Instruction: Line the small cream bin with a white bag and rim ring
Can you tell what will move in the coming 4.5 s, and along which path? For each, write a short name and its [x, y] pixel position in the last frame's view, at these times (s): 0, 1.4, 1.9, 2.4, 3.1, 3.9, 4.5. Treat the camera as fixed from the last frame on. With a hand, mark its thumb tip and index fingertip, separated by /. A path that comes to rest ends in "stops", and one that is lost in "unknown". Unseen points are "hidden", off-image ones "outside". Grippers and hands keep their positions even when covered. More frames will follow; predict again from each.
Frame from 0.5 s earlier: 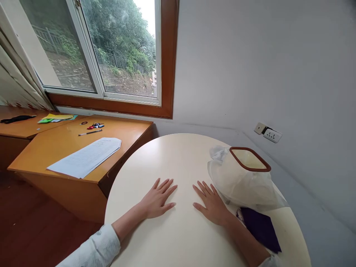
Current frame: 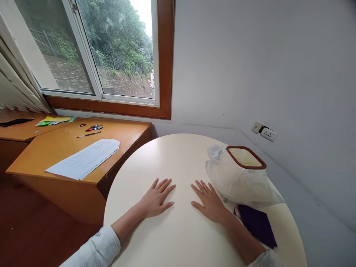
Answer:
small cream bin: [240, 175] [240, 175] [240, 175] [240, 175] [235, 174] [189, 177] [186, 175]
brown rim ring: [246, 157] [246, 157] [246, 157] [246, 157] [243, 158] [193, 159] [189, 159]
translucent white plastic bag: [241, 184] [241, 184] [241, 184] [241, 184] [228, 180] [187, 191] [183, 187]
left hand: [172, 204]/[177, 185] [183, 181]/[186, 175] [182, 182]/[185, 175] [181, 182]/[185, 176] [182, 180]/[183, 167] unknown

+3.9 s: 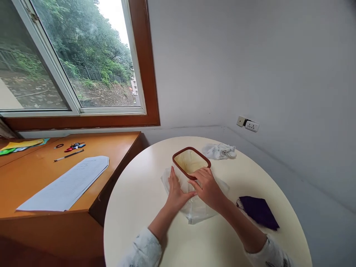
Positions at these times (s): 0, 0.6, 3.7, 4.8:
small cream bin: [191, 181] [187, 180] hidden [203, 186]
brown rim ring: [191, 162] [187, 163] [237, 176] [252, 183]
translucent white plastic bag: [192, 196] [188, 193] hidden [192, 188]
right hand: [192, 179]/[189, 180] [190, 178]/[189, 181] [247, 181]/[240, 179] [206, 178]/[201, 175]

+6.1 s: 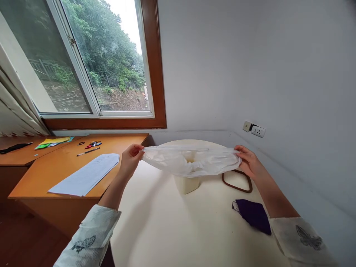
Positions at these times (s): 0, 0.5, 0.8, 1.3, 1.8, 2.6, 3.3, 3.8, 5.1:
small cream bin: [188, 178] [188, 178] [188, 178] [188, 178] [188, 178] [186, 172] [189, 170] [191, 167] [191, 160]
translucent white plastic bag: [189, 161] [189, 168] [188, 165] [184, 169] [152, 144] [153, 165] [155, 166] [149, 170] [147, 172]
left hand: [146, 150]/[143, 149] [145, 157]/[146, 155] [142, 156]/[144, 153] [186, 172]/[180, 137] [135, 129]/[132, 120] [149, 180]/[152, 175] [156, 164]/[156, 157] [161, 175]/[159, 167] [175, 179]/[177, 180]
right hand: [237, 153]/[236, 149] [236, 165]/[234, 164] [239, 156]/[239, 155] [189, 144]/[185, 140] [197, 150]/[194, 151] [197, 172]/[196, 173] [195, 171]/[195, 171] [195, 170]/[195, 170] [220, 154]/[221, 148]

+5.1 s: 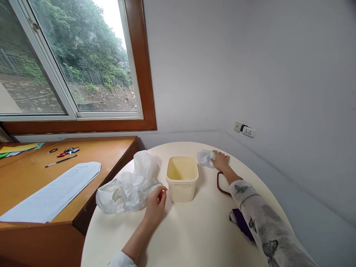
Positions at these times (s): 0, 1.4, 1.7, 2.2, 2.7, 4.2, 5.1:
crumpled white plastic bag: [210, 158] [229, 182] [226, 213] [195, 230] [194, 227] [190, 234] [188, 222]
left hand: [165, 193]/[167, 193] [185, 200]/[187, 190] [182, 197]/[184, 195] [185, 204]/[184, 198] [190, 207]/[189, 206] [189, 206]/[176, 216] [183, 204]/[183, 209]
right hand: [213, 159]/[214, 152] [227, 164]/[230, 166] [220, 192]/[222, 193] [197, 205]/[189, 208] [195, 211]/[189, 205] [193, 217]/[193, 217] [197, 212]/[198, 211]

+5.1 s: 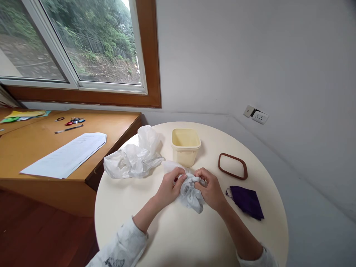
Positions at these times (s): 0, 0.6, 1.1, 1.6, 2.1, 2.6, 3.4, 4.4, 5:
left hand: [184, 175]/[184, 179] [188, 178]/[191, 181] [183, 171]/[184, 174] [189, 185]/[195, 179] [187, 180]/[184, 177] [188, 180]/[193, 177] [184, 182]/[188, 177] [185, 180]/[190, 172] [185, 173]/[184, 167]

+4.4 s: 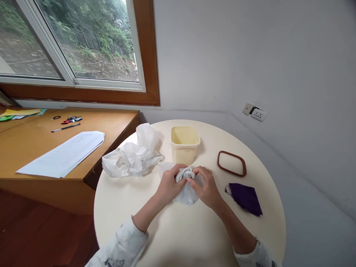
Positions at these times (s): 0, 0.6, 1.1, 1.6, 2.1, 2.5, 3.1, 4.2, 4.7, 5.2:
crumpled white plastic bag: [186, 185] [188, 182] [189, 183] [193, 180] [188, 183] [183, 183] [185, 188] [185, 124] [186, 128] [189, 128]
left hand: [185, 178]/[189, 170] [184, 170]/[183, 164] [177, 166]/[180, 153] [195, 164]/[187, 145] [178, 167]/[175, 172] [167, 179]/[169, 172] [162, 169]/[167, 171] [177, 119]/[180, 120] [179, 129]/[184, 127] [181, 132]/[186, 132]
right hand: [190, 179]/[193, 179] [198, 175]/[201, 178] [202, 170]/[198, 166] [202, 157]/[200, 159] [207, 153]/[203, 154] [203, 187]/[198, 165] [203, 173]/[195, 165] [192, 116]/[185, 109] [188, 125]/[187, 124] [194, 123]/[193, 123]

